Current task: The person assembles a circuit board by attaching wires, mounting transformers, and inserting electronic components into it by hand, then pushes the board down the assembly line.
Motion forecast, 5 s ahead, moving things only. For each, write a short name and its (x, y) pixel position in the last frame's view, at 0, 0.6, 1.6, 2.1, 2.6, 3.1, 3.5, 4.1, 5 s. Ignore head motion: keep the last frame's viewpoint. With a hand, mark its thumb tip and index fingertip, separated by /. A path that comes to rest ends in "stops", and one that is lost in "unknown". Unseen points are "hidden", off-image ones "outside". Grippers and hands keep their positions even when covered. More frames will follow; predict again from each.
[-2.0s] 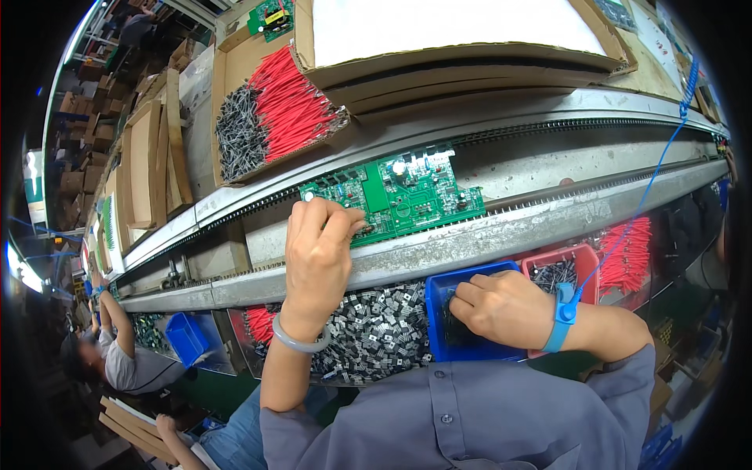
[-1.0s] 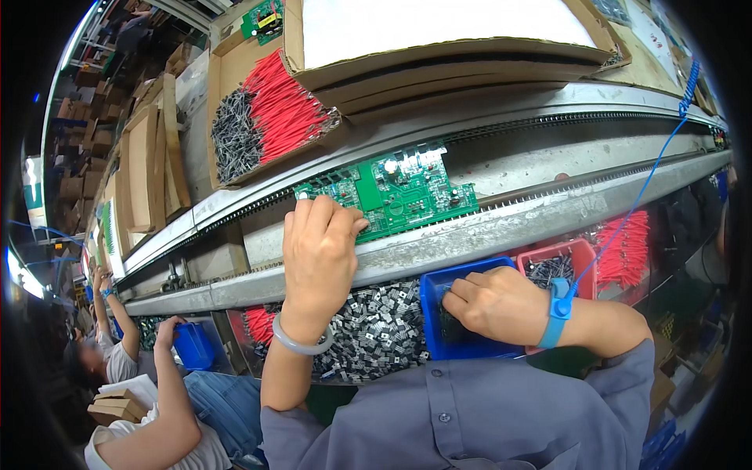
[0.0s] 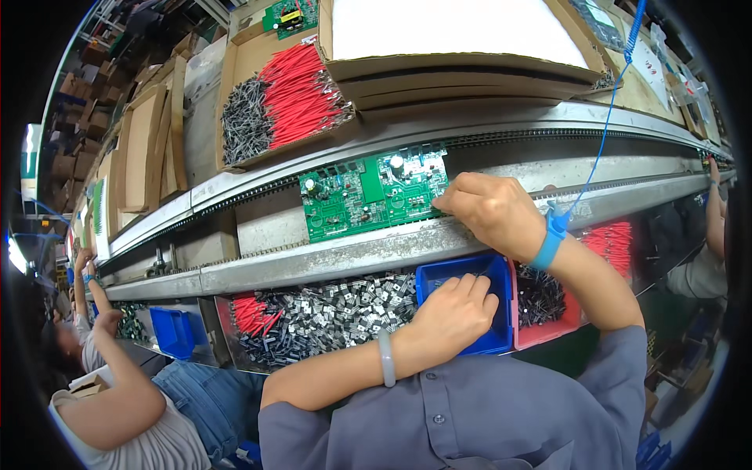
left hand: (473, 316)/(477, 308) (478, 317)/(482, 307) (343, 273)/(346, 263) (139, 371)/(138, 371) (112, 327)/(117, 329) (284, 256)/(286, 247) (342, 231)/(341, 227) stops

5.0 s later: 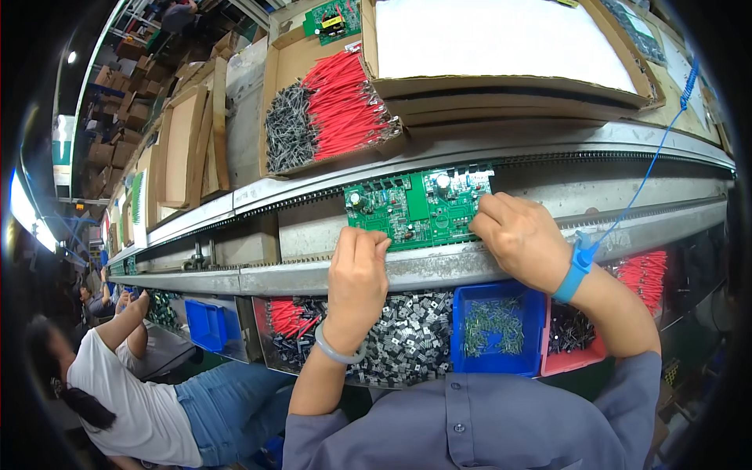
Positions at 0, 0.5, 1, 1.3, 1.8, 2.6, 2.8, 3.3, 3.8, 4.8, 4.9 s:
small bent wire components: hidden hidden hidden hidden (218, 317) (230, 324) (327, 309) (401, 344) hidden hidden hidden
left hand: (383, 243)/(380, 240) (386, 245)/(384, 242) (367, 243)/(370, 225) (216, 269)/(220, 258) (197, 325)/(191, 306) (193, 324)/(189, 294) (266, 284)/(306, 244) (389, 301)/(437, 303) (397, 348)/(410, 329) (397, 352)/(404, 341) (395, 349)/(401, 338)
right hand: (489, 238)/(491, 234) (489, 236)/(489, 233) (488, 230)/(486, 227) (491, 237)/(491, 237) (493, 216)/(493, 216) (481, 243)/(464, 231) (392, 315)/(363, 308) (441, 326)/(439, 321) (471, 227)/(473, 225) (476, 233)/(477, 231) (475, 232)/(477, 231)

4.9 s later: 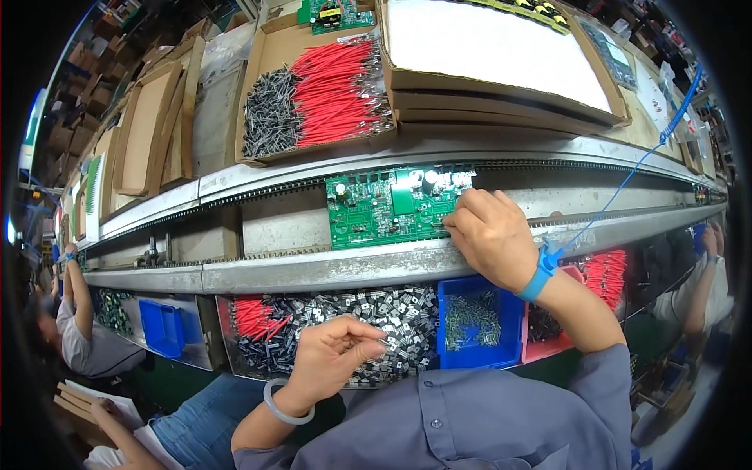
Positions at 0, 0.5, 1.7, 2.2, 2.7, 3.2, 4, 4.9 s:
left hand: (379, 348)/(384, 336) (332, 262)/(335, 255) (381, 350)/(382, 320) (381, 334)/(379, 325) (260, 320)/(269, 306) (154, 370)/(151, 351) (85, 302)/(78, 311) (370, 289)/(375, 271)
right hand: (457, 229)/(459, 228) (420, 309)/(422, 301) (417, 321)/(392, 313) (419, 325)/(423, 315) (418, 316)/(420, 308) (418, 314)/(423, 308) (424, 306)/(420, 302) (492, 227)/(498, 221)

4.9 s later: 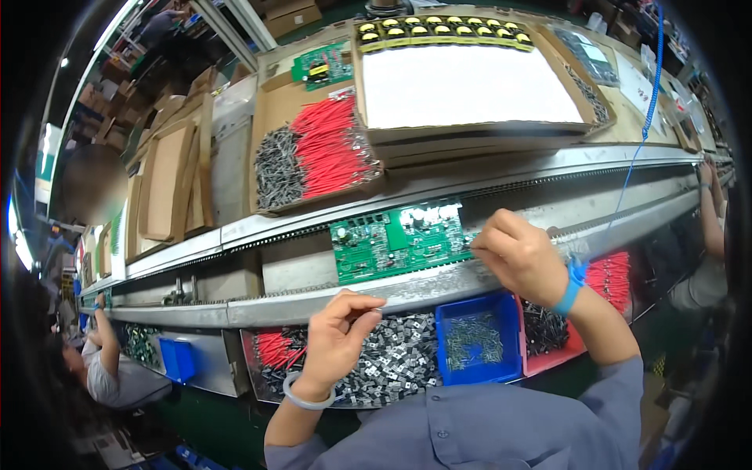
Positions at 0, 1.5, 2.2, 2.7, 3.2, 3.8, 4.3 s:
small metal terminal: hidden hidden hidden hidden hidden (371, 342) (328, 317)
left hand: (376, 317)/(379, 301) (422, 261)/(421, 257) (424, 268)/(426, 260) (369, 373)/(367, 357) (374, 365)/(373, 360) (363, 351)/(362, 336) (320, 327)/(322, 316)
right hand: (481, 254)/(484, 248) (405, 369)/(412, 361) (390, 367)/(391, 357) (386, 366)/(387, 352) (405, 349)/(404, 342) (383, 264)/(379, 258) (376, 276)/(369, 270)

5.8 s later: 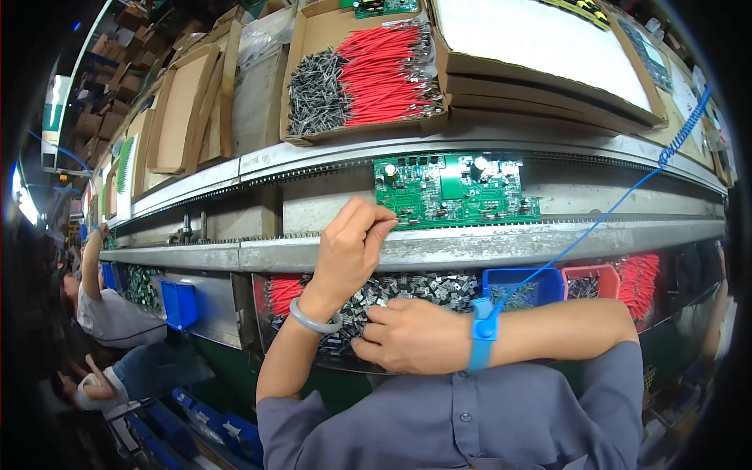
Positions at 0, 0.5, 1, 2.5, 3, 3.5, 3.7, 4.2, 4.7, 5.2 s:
small metal terminal: hidden (484, 266) (485, 187) (471, 201) hidden hidden hidden hidden hidden hidden
small black capacitor: hidden hidden hidden hidden hidden hidden hidden (372, 232) (377, 217) (384, 214)
left hand: (390, 222)/(387, 219) (390, 226)/(391, 220) (332, 328)/(334, 311) (339, 329)/(348, 316) (343, 323)/(354, 312) (352, 313)/(357, 301) (352, 307)/(354, 294) (369, 242)/(370, 224) (370, 221)/(373, 209) (375, 221)/(382, 210)
right hand: (383, 357)/(375, 345) (484, 280)/(482, 259) (495, 197)/(489, 183) (488, 201)/(479, 195) (486, 204)/(475, 194) (449, 210)/(451, 201) (453, 208)/(451, 193) (486, 215)/(483, 208) (488, 214)/(489, 212) (489, 218)/(488, 213)

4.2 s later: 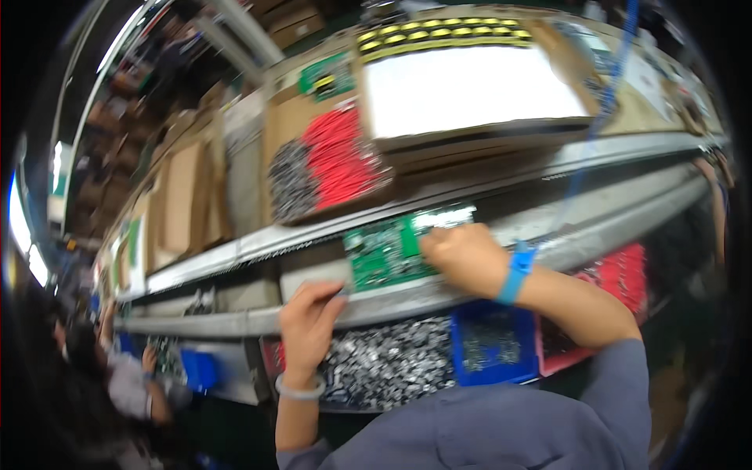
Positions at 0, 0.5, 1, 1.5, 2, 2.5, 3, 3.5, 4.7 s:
yellow and black transformer: (522, 36) (522, 36) (522, 36) (522, 36) (522, 36) (522, 36) (519, 34) (472, 237) (439, 243)
yellow and black transformer: (371, 49) (371, 49) (371, 49) (371, 49) (371, 49) (371, 49) (371, 49) (364, 49) (371, 262)
small black capacitor: (343, 293) (346, 279) (351, 276) (354, 272) hidden hidden hidden hidden hidden
left hand: (342, 301)/(340, 286) (342, 284)/(342, 273) (344, 282)/(348, 273) (344, 279)/(351, 268) (344, 295)/(360, 269) (331, 275)/(334, 250) (362, 100)/(363, 82) (359, 59)/(357, 42) (363, 278)/(369, 255)
right hand: (441, 259)/(437, 253) (439, 259)/(439, 257) (439, 262)/(438, 258) (438, 263)/(438, 259) (432, 260)/(433, 255) (504, 75)/(504, 63) (531, 42)/(517, 29) (492, 244)/(478, 218) (460, 253)/(447, 237)

